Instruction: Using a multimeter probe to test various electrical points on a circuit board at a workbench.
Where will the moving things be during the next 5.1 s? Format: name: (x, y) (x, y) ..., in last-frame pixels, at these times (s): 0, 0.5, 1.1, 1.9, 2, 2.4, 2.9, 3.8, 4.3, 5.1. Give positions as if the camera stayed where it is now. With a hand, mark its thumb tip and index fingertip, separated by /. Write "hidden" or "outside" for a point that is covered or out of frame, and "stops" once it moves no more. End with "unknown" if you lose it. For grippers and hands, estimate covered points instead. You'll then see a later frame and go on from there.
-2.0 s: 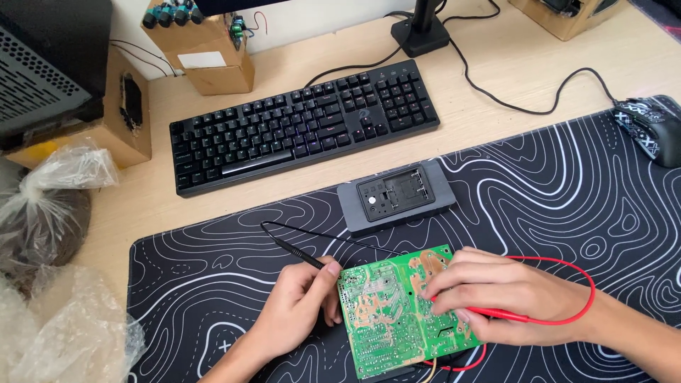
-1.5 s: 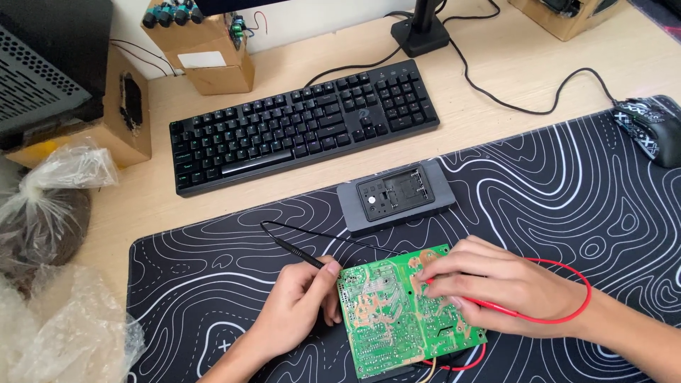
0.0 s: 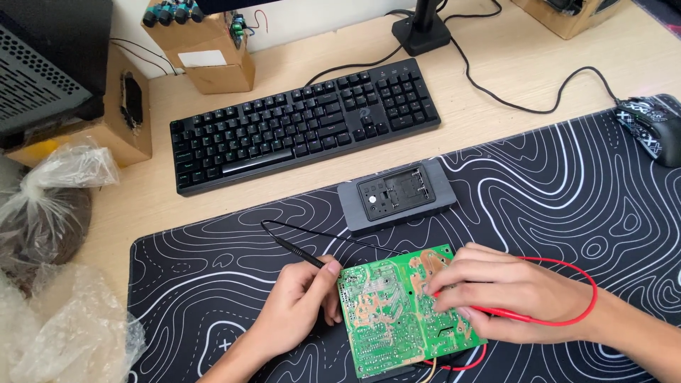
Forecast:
red multimeter probe: (486, 310) (480, 304) (478, 296) (493, 308) (493, 307) (490, 312) (482, 311) (473, 294) (476, 290) (461, 296)
left hand: (338, 262)/(335, 319) (339, 262)/(335, 320) (338, 263)/(335, 319) (338, 262)/(334, 319) (337, 262)/(335, 318) (338, 262)/(335, 319) (337, 262)/(334, 320) (337, 264)/(334, 319) (337, 262)/(333, 317) (348, 276)/(315, 324)
right hand: (459, 308)/(438, 311) (451, 303)/(425, 295) (452, 296)/(428, 290) (463, 300)/(441, 305) (464, 301)/(443, 309) (463, 307)/(442, 316) (454, 314)/(428, 313) (450, 301)/(420, 282) (445, 297)/(441, 297) (443, 311)/(432, 311)

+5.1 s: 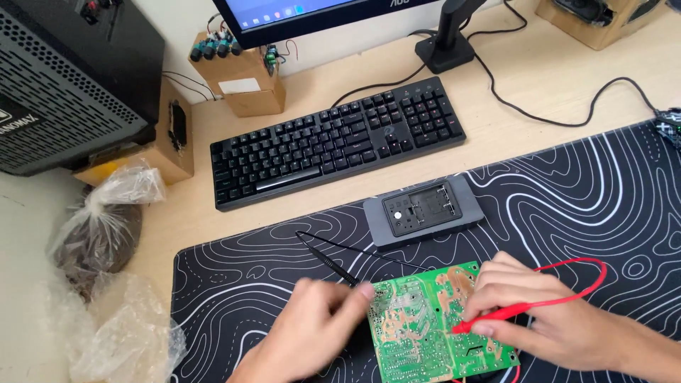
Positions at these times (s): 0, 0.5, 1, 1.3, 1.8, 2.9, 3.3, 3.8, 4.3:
red multimeter probe: (492, 317) (465, 349) (421, 319) (438, 323) (480, 297) (486, 278) (493, 294) (498, 302) (487, 314)
black multimeter probe: (339, 269) (343, 267) (343, 267) (343, 267) (343, 267) (328, 275) (326, 284) stops
left hand: (377, 292)/(344, 339) (448, 362)/(420, 351) (415, 323)/(419, 307) (432, 324)/(437, 309) (347, 284)/(328, 299) (361, 276)/(360, 312) (357, 282)/(366, 305) stops
right hand: (473, 332)/(462, 331) (444, 368)/(437, 349) (474, 360)/(450, 296) (464, 354)/(442, 304) (497, 289)/(476, 289) (496, 270)/(481, 276) (510, 294)/(488, 295) (512, 298)/(490, 304) (502, 311)/(480, 314)

